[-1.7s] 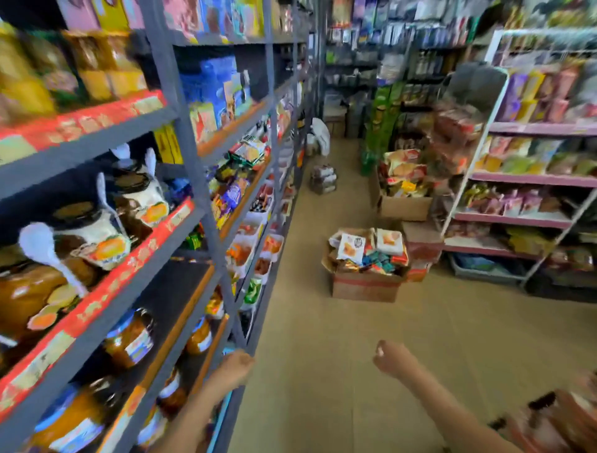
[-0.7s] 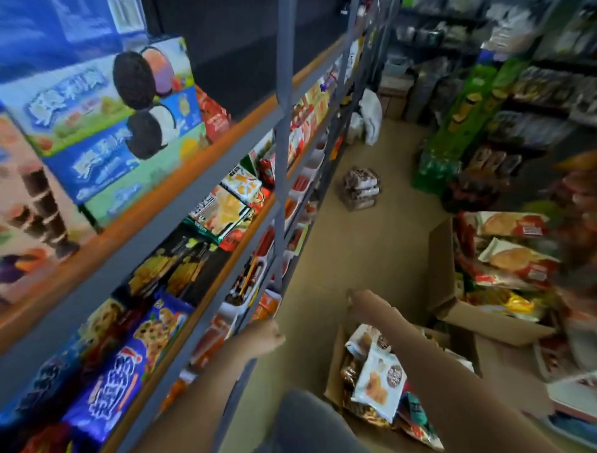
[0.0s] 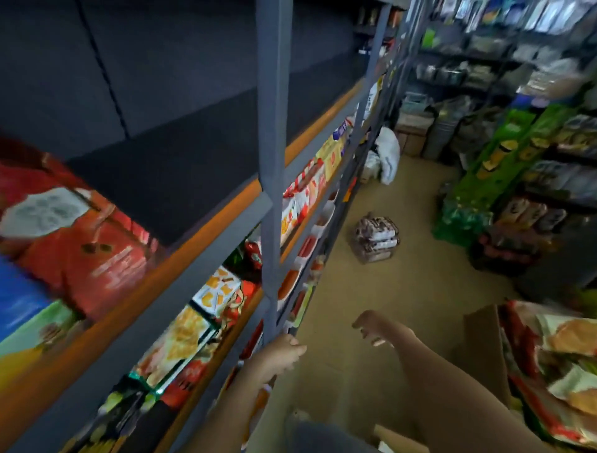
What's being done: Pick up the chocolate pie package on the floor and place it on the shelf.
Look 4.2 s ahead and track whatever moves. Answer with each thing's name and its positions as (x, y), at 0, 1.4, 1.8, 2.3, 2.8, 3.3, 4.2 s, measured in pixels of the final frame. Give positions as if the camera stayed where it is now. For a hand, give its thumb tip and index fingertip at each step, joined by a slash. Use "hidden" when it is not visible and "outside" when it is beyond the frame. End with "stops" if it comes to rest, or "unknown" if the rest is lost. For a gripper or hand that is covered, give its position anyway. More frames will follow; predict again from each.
brown and white chocolate pie package: (377, 234) (377, 234) (377, 234) (377, 234) (377, 234) (375, 229) (403, 123)
left hand: (303, 343)/(302, 354) (387, 204)/(388, 209) (387, 181)/(389, 186) (383, 170)/(385, 170) (395, 210)/(395, 211) (384, 227)/(376, 240) (410, 127)/(394, 125)
right hand: (354, 327)/(357, 328) (441, 195)/(440, 199) (423, 172)/(424, 174) (391, 156)/(392, 159) (375, 187)/(376, 193) (378, 226)/(366, 220) (407, 121)/(396, 119)

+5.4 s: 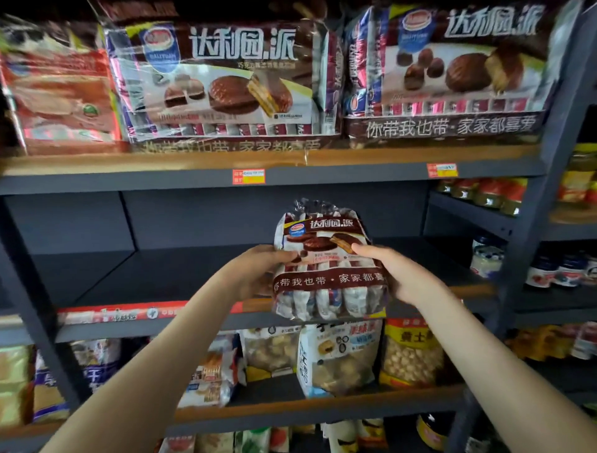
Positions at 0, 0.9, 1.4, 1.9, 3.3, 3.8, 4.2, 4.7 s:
brown and white chocolate pie package: (326, 262) (371, 219) (376, 216) (381, 213) stops
left hand: (297, 257)/(298, 257) (363, 235)/(356, 202) (365, 244)/(369, 207) (357, 254)/(348, 245) outside outside outside outside
right hand: (348, 248)/(340, 256) (379, 254)/(390, 200) (389, 247)/(381, 207) (368, 259)/(369, 246) outside outside outside outside

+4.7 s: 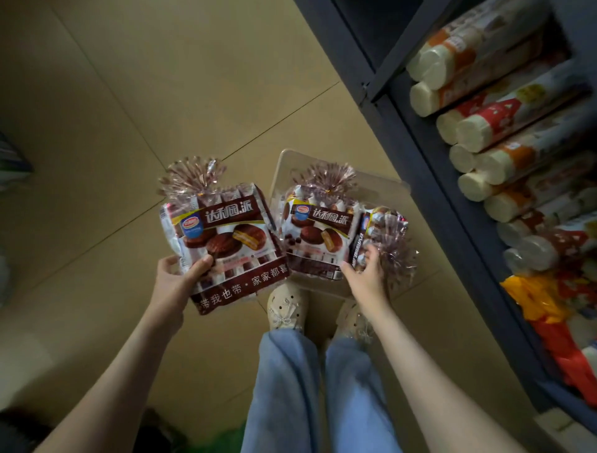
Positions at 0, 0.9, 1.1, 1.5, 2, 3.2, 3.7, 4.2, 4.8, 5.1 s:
brown and white chocolate pie package: (227, 245) (207, 250) (221, 250) (241, 231) hidden hidden hidden hidden hidden hidden
brown and white chocolate pie package: (319, 234) (307, 230) (308, 230) (337, 218) hidden hidden hidden hidden hidden hidden
left hand: (212, 261)/(189, 253) (196, 269)/(177, 262) (208, 268)/(188, 261) (221, 253)/(195, 240) unknown
right hand: (341, 264)/(363, 246) (309, 238)/(344, 234) (301, 234)/(345, 231) (331, 231)/(373, 202) unknown

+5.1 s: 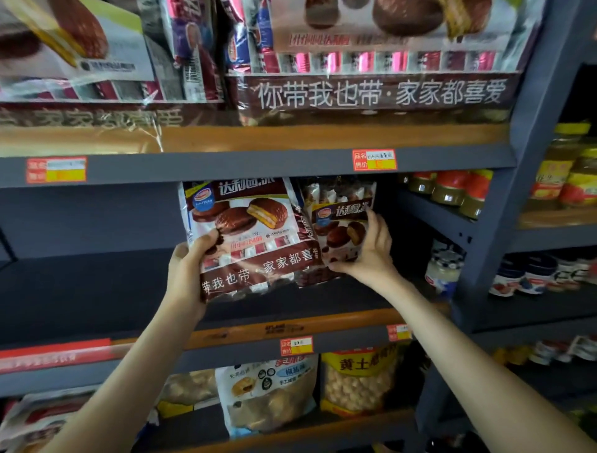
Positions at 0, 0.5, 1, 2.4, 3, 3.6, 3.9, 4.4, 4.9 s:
brown and white chocolate pie package: (247, 234) (234, 252) (284, 251) (328, 237) (329, 237) (332, 235) (332, 238) (332, 238) hidden
left hand: (218, 235)/(211, 240) (203, 264)/(184, 265) (254, 257)/(231, 257) (313, 257)/(295, 222) (310, 259)/(285, 225) (309, 280)/(306, 236) (314, 302)/(302, 268) (235, 448)/(227, 419) outside
right hand: (326, 262)/(368, 207) (291, 232)/(295, 211) (313, 244)/(323, 199) (345, 259)/(376, 203) (346, 262)/(383, 209) (347, 275)/(364, 233) (338, 296)/(341, 267) (238, 438)/(229, 413) outside

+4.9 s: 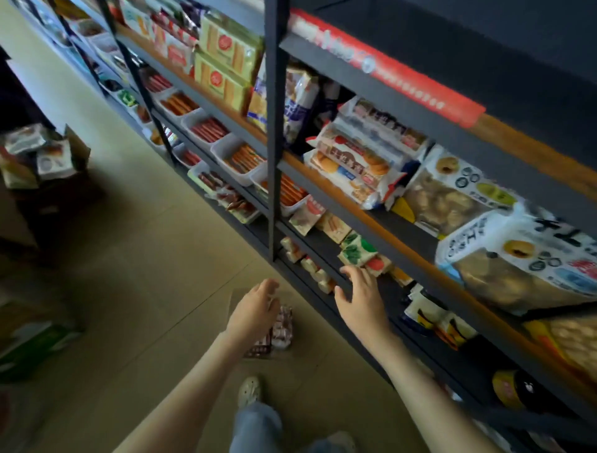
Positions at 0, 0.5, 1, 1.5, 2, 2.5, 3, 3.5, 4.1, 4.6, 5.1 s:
brown and white chocolate pie package: (283, 327) (283, 327) (283, 327) (266, 315) (243, 312) (236, 327) (225, 275) (269, 183) outside outside outside
left hand: (277, 296)/(278, 282) (213, 320)/(214, 317) (235, 345)/(234, 341) (269, 338)/(247, 325) (240, 312)/(232, 311) (221, 316)/(212, 319) (207, 269)/(177, 258) (241, 193)/(196, 138) outside outside outside
right hand: (337, 284)/(338, 267) (280, 307)/(286, 296) (280, 328)/(295, 316) (265, 310)/(264, 309) (248, 299)/(256, 293) (234, 313)/(244, 310) (225, 263)/(241, 256) (269, 190)/(305, 155) outside outside outside

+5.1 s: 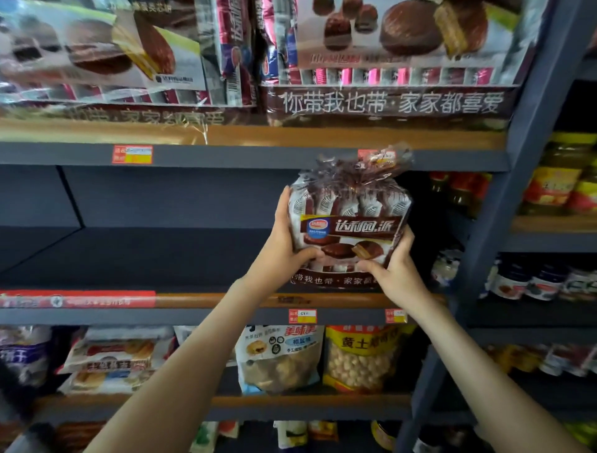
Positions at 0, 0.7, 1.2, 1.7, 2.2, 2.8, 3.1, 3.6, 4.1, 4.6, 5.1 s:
brown and white chocolate pie package: (347, 234) (355, 228) (354, 235) (343, 237) (307, 241) (199, 229) (217, 216) (249, 207) (260, 208) stops
left hand: (318, 250)/(289, 186) (325, 249)/(298, 191) (340, 248)/(305, 197) (322, 250)/(294, 208) (286, 263)/(241, 226) (179, 235)/(137, 200) (207, 237)/(163, 188) (241, 226)/(233, 186) (254, 223)/(249, 185) (223, 259)/(213, 232) outside
right hand: (360, 263)/(394, 220) (367, 259)/(402, 218) (364, 265)/(397, 226) (356, 269)/(384, 229) (326, 278)/(360, 236) (213, 241)/(239, 206) (216, 240)/(256, 188) (265, 236)/(247, 192) (275, 234)/(264, 192) (229, 255)/(235, 219) outside/(84, 435)

